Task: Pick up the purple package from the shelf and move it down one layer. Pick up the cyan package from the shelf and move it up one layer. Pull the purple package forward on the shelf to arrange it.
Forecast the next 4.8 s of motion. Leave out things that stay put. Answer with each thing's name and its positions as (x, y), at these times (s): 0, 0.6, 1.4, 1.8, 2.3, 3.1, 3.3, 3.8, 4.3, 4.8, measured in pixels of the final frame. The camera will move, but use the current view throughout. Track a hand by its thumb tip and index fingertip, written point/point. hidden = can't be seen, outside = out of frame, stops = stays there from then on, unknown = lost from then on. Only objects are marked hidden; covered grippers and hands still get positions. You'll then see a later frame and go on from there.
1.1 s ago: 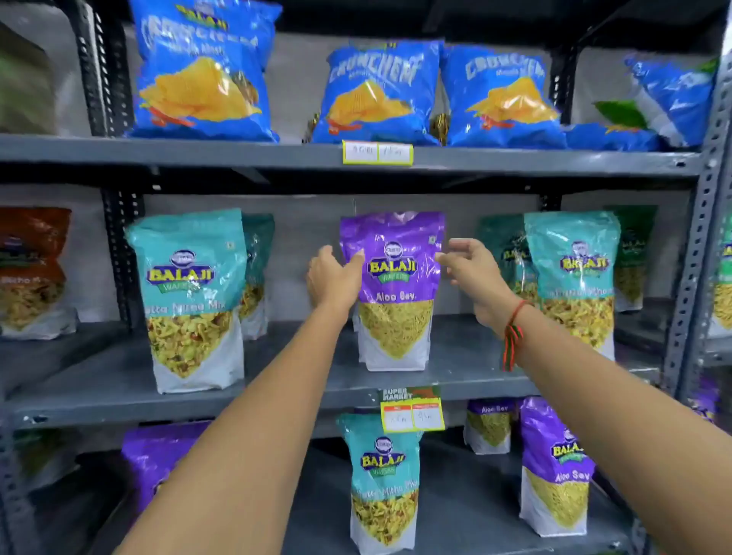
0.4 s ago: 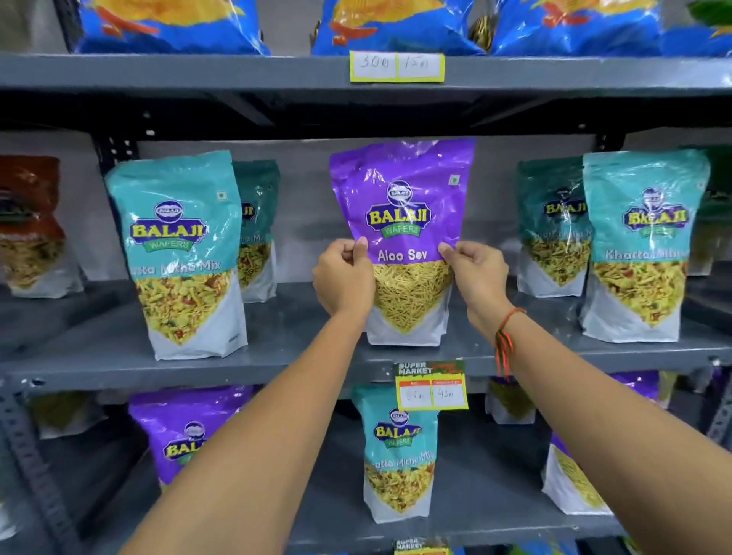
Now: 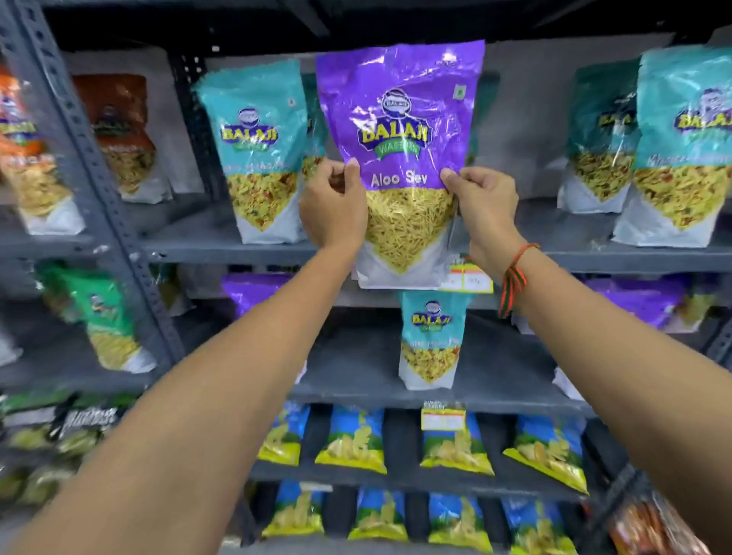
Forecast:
purple Balaji Aloo Sev package: (401, 167) (353, 325) (348, 325) (354, 325) stops
cyan Balaji Khatta Mitha Mix package: (432, 338) (432, 338) (432, 338) (432, 332) (438, 335) (463, 250) (463, 166) (451, 157) (450, 159) (463, 155)
left hand: (349, 162)/(354, 178) (323, 325)/(324, 339) (338, 328)/(326, 327) (415, 331)/(396, 330) (413, 333)/(413, 343) (416, 234)/(421, 249) (420, 147)/(418, 174) (417, 137)/(420, 159) (439, 226)/(414, 199) (449, 226)/(426, 201)
right hand: (440, 170)/(446, 194) (382, 324)/(389, 344) (375, 346)/(378, 339) (457, 336)/(470, 334) (461, 335)/(455, 341) (499, 234)/(514, 267) (502, 144)/(512, 178) (481, 142)/(489, 171) (446, 234)/(459, 192) (459, 232)/(471, 188)

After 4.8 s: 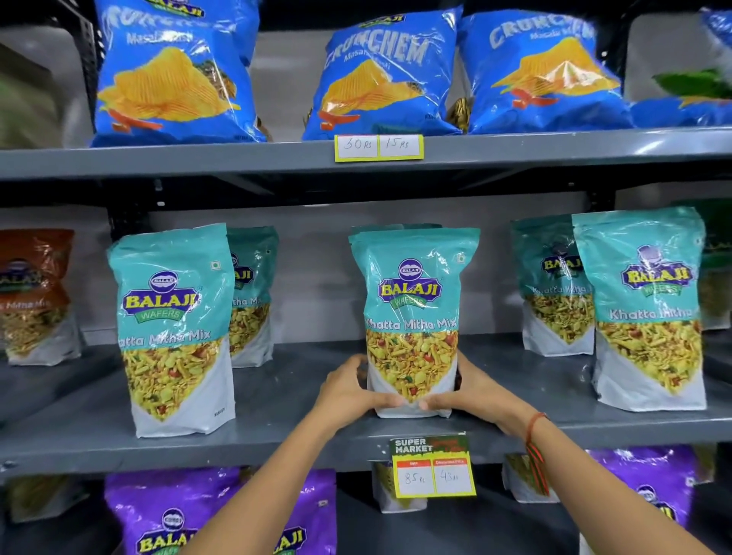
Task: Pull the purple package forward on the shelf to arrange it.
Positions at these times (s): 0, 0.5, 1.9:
purple Balaji Aloo Sev package: (304, 526) (304, 526) (395, 539)
left hand: (406, 403)/(377, 364) (338, 413)/(303, 384) outside
right hand: (420, 411)/(427, 351) (368, 406)/(400, 355) outside

